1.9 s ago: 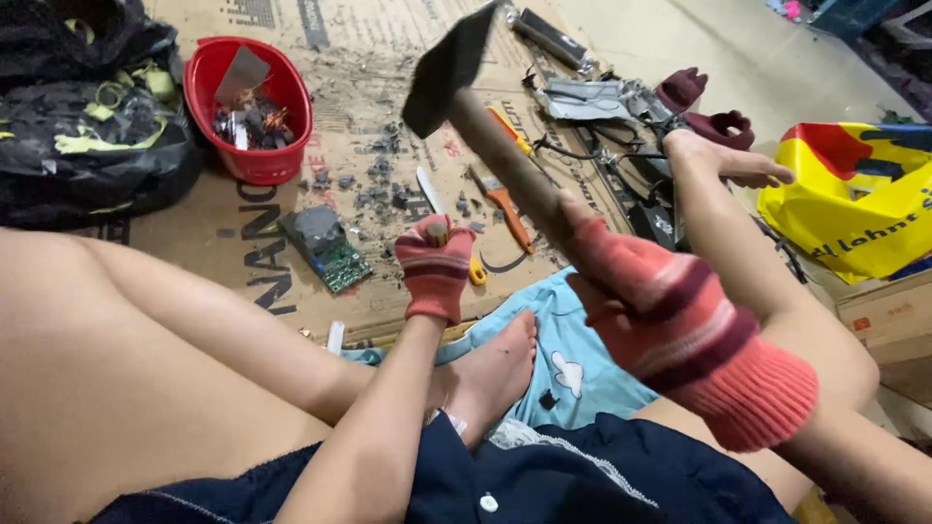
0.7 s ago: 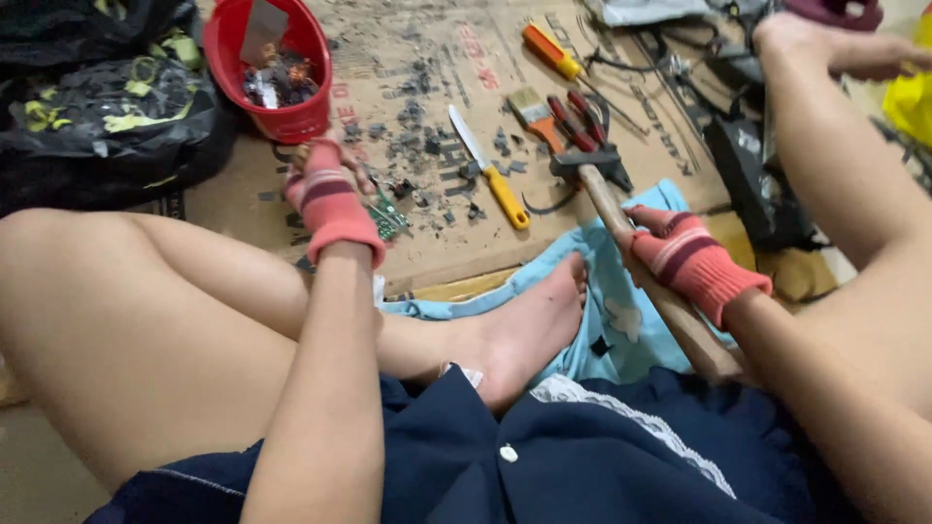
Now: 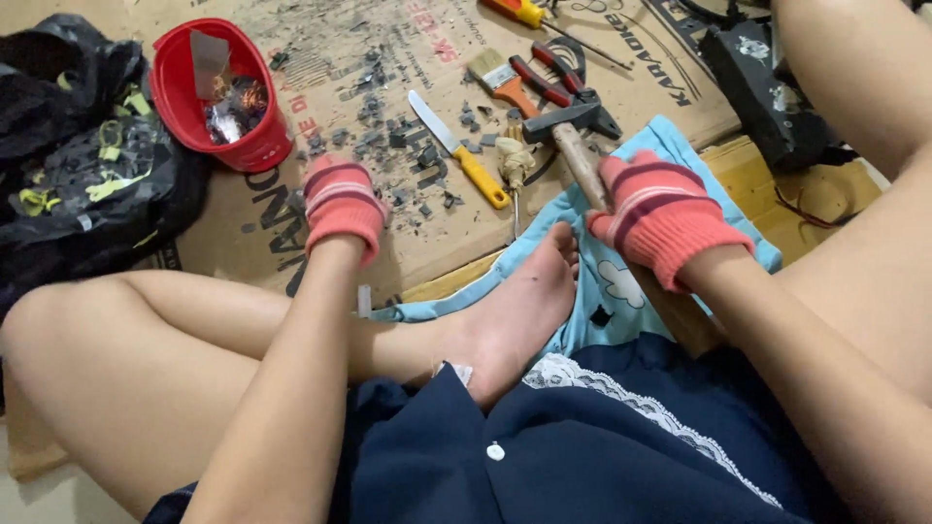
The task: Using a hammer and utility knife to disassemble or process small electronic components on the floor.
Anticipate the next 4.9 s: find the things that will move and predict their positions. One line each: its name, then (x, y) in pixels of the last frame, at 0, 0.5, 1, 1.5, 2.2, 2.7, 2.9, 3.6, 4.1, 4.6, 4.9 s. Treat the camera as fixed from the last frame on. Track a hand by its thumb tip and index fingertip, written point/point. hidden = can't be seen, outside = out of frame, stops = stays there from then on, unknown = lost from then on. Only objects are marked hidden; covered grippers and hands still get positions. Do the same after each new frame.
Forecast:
small black transformer with copper coil: hidden (450, 185) (476, 187) (452, 178) (444, 162) (485, 173) (484, 173) (477, 183) (474, 189) (458, 198) (430, 224)
left hand: (398, 156)/(391, 135) (467, 202)/(465, 142) (475, 203)/(443, 170) (459, 189)/(442, 174) (440, 164)/(433, 160) (492, 191)/(468, 174) (488, 188)/(467, 175) (470, 184)/(474, 198) (454, 192)/(457, 203) (445, 205)/(457, 212) (423, 234)/(414, 231)
right hand: (591, 216)/(604, 184) (503, 158)/(479, 179) (500, 173)/(498, 173) (485, 181)/(490, 174) (495, 187)/(495, 180) (523, 159)/(523, 164) (521, 157)/(523, 162) (473, 202)/(471, 179) (493, 194)/(478, 187) (479, 199)/(471, 201) (441, 226)/(430, 215)

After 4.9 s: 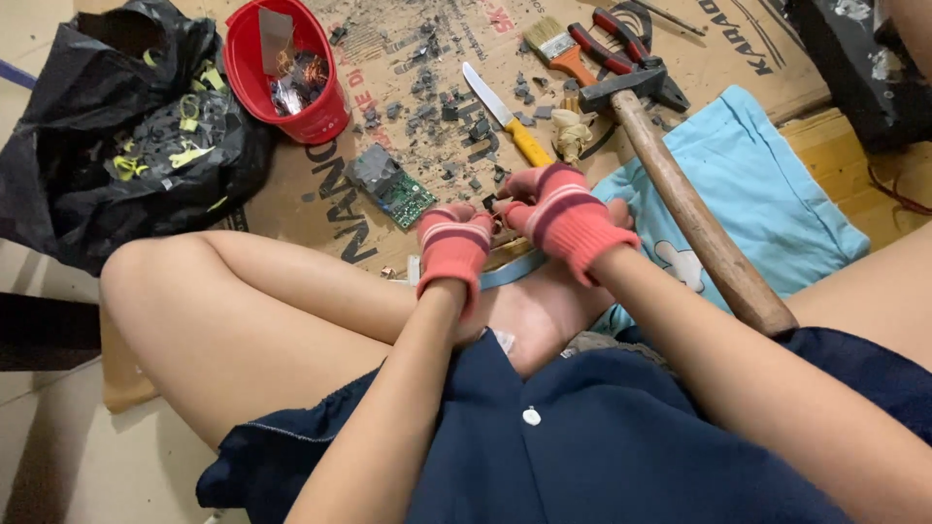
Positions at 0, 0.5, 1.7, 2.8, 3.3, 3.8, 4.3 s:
screwdriver with tape-wrapped handle: (569, 134) (569, 134) (569, 134) (560, 112) (555, 118) (530, 148) (556, 160)
small black transformer with copper coil: (494, 207) (506, 192) (468, 174) (490, 197) (497, 192) (501, 196) (512, 189)
left hand: (487, 216)/(479, 213) (463, 214)/(453, 208) (457, 197)/(472, 163) (493, 204)/(493, 194) (494, 207)/(492, 188) (496, 206)/(502, 193) (504, 197)/(508, 192)
right hand: (504, 209)/(494, 198) (510, 181)/(513, 177) (553, 171)/(546, 149) (546, 155)/(576, 132) (540, 140)/(538, 94) (530, 173)/(502, 150) (550, 189)/(537, 162)

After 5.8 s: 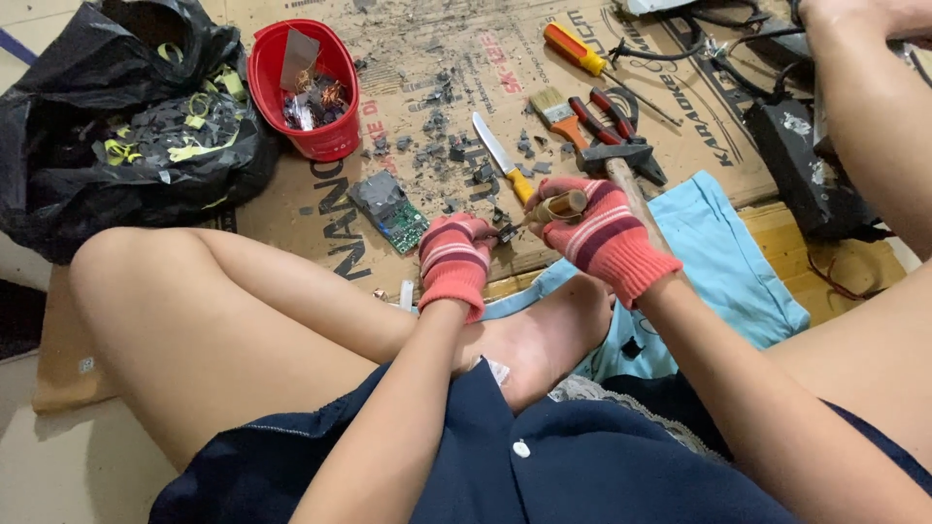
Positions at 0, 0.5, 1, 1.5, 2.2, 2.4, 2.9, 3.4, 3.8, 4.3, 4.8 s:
wooden-handled hammer: (652, 233) (652, 233) (652, 233) (652, 233) (652, 233) (652, 233) (652, 233) (652, 233) (704, 246) (671, 238) (607, 251)
screwdriver with tape-wrapped handle: (550, 211) (556, 203) (559, 208) (571, 210) (558, 208) (554, 205) (541, 200) (534, 193) (535, 206) (490, 176) (497, 193)
small black transformer with copper coil: (504, 233) (505, 235) (507, 238) (508, 239) (506, 242) (507, 243) (529, 240) (529, 240) (529, 240) (529, 240) (557, 237)
left hand: (499, 234)/(498, 212) (617, 226)/(590, 157) (550, 176)/(560, 157) (496, 238)/(495, 228) (504, 255)/(500, 240) (504, 255)/(497, 243) (511, 211)/(518, 162) (567, 180)/(559, 189) (568, 192)/(558, 210) (517, 149)/(521, 162) (526, 164)/(521, 191)
right hand: (533, 234)/(531, 207) (529, 234)/(531, 196) (541, 234)/(539, 182) (538, 228)/(547, 197) (541, 232)/(541, 207) (544, 229)/(532, 204) (529, 223)/(521, 201) (583, 231)/(593, 222) (639, 204)/(656, 189) (616, 211)/(614, 206) (551, 234)/(561, 218)

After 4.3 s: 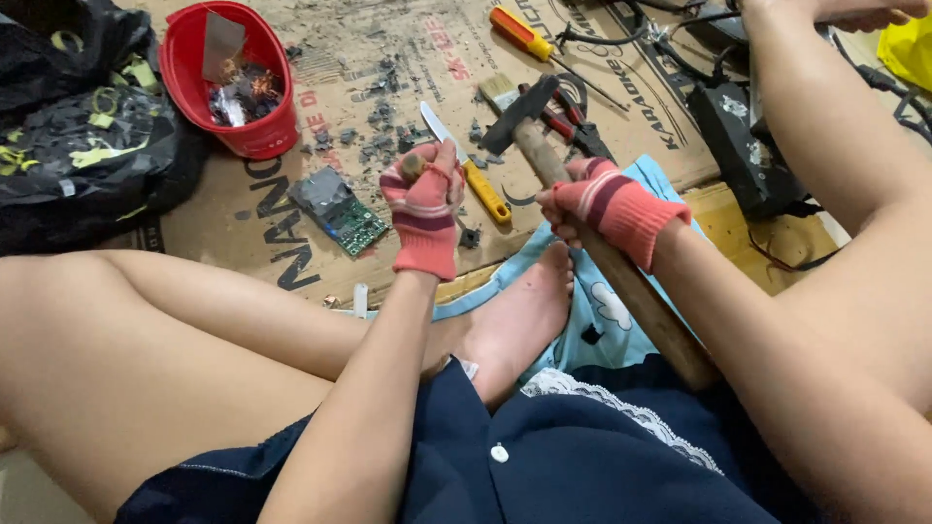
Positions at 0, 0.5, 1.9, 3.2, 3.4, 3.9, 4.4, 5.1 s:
wooden-handled hammer: (597, 233) (535, 248) (559, 183) (611, 237) (602, 249) (534, 194) stops
screwdriver with tape-wrapped handle: (415, 169) (424, 186) (414, 155) (293, 165) (279, 172) (395, 240) (411, 225) (411, 225)
small black transformer with copper coil: (469, 237) (487, 233) hidden (362, 292) stops
dark gray ferrite core piece: hidden hidden hidden hidden hidden hidden (429, 150) (433, 184)
left hand: (443, 138)/(448, 152) (454, 154)/(451, 183) (437, 147)/(438, 149) (277, 114)/(295, 137) (238, 154)/(278, 164) (400, 198)/(372, 201) (347, 178)/(345, 170) (396, 204)/(399, 194)
right hand: (547, 200)/(545, 195) (485, 225)/(495, 208) (511, 168)/(499, 62) (557, 176)/(553, 142) (557, 190)/(562, 169) (405, 193)/(392, 154) (448, 146)/(435, 133) (458, 172)/(452, 175)

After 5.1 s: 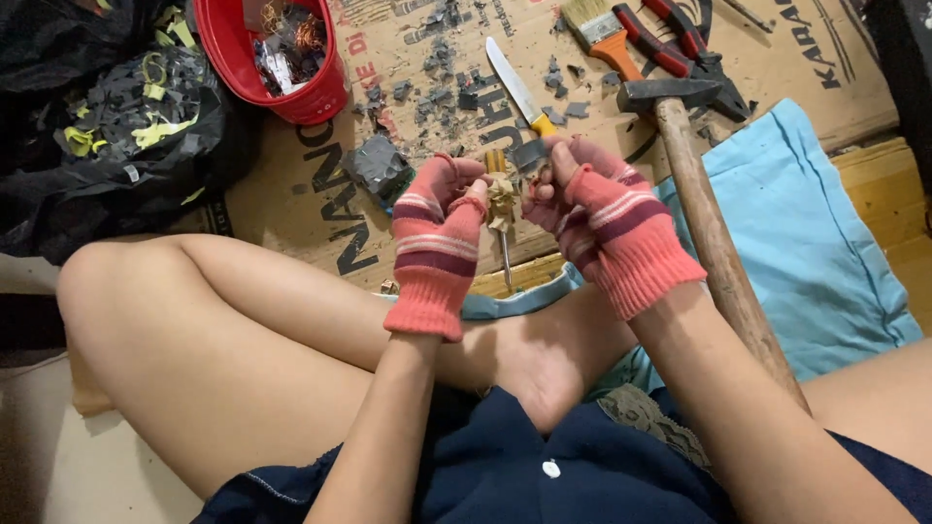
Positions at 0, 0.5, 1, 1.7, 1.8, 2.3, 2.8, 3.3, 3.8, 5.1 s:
wooden-handled hammer: (709, 226) (728, 237) (841, 111) (794, 163) stops
small black transformer with copper coil: (442, 286) (442, 286) (442, 286) (442, 286) (442, 286) (455, 244) (514, 181) (564, 165) (558, 173) (588, 140)
green circuit board with gray block: (382, 170) (382, 170) (382, 170) (393, 194) (382, 199) (367, 205) stops
left hand: (481, 185)/(485, 171) (386, 207)/(381, 193) (385, 207)/(354, 197) (379, 156)/(298, 168) (384, 160)/(303, 164) (354, 182)/(339, 174) (408, 218)/(397, 209) (461, 202)/(463, 203) (251, 133)/(237, 127) (335, 92)/(322, 89)
right hand: (564, 143)/(554, 140) (606, 174)/(612, 145) (794, 139)/(811, 91) (587, 168)/(578, 142) (570, 183)/(556, 158) (476, 260)/(462, 254) (528, 193)/(539, 217) (569, 180)/(569, 198) (562, 182)/(560, 196) (585, 157)/(577, 171)

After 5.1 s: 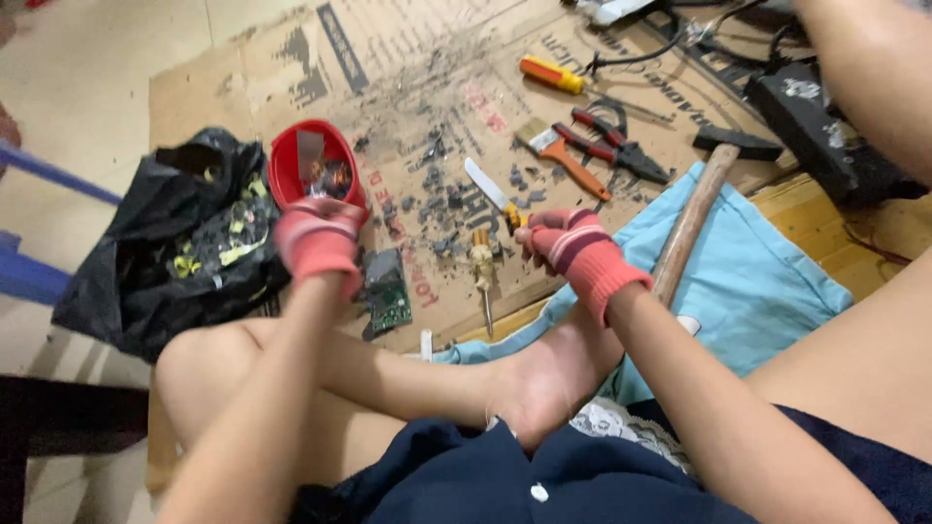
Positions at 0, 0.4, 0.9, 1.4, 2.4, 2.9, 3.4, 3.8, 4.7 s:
screwdriver with tape-wrapped handle: (484, 269) (484, 269) (484, 269) (484, 269) (484, 269) (484, 269) (474, 238) (411, 190) (408, 218)
small black transformer with copper coil: (520, 221) (509, 190) (494, 227) (508, 239) (498, 226) (508, 255) (505, 275) (511, 273) (516, 198)
left hand: (364, 217)/(356, 217) (411, 169)/(415, 146) (497, 238)/(502, 233) (495, 233)/(508, 243) (493, 237)/(507, 232) (472, 296)/(466, 288) (478, 223)/(465, 233) (405, 170)/(416, 173) (433, 229)/(405, 219)
right hand: (524, 233)/(522, 244) (516, 207)/(517, 218) (506, 226)/(524, 267) (521, 226)/(523, 239) (512, 230)/(529, 270) (526, 249)/(525, 268) (527, 286)/(524, 290) (521, 285)/(522, 286) (522, 215)/(521, 213)

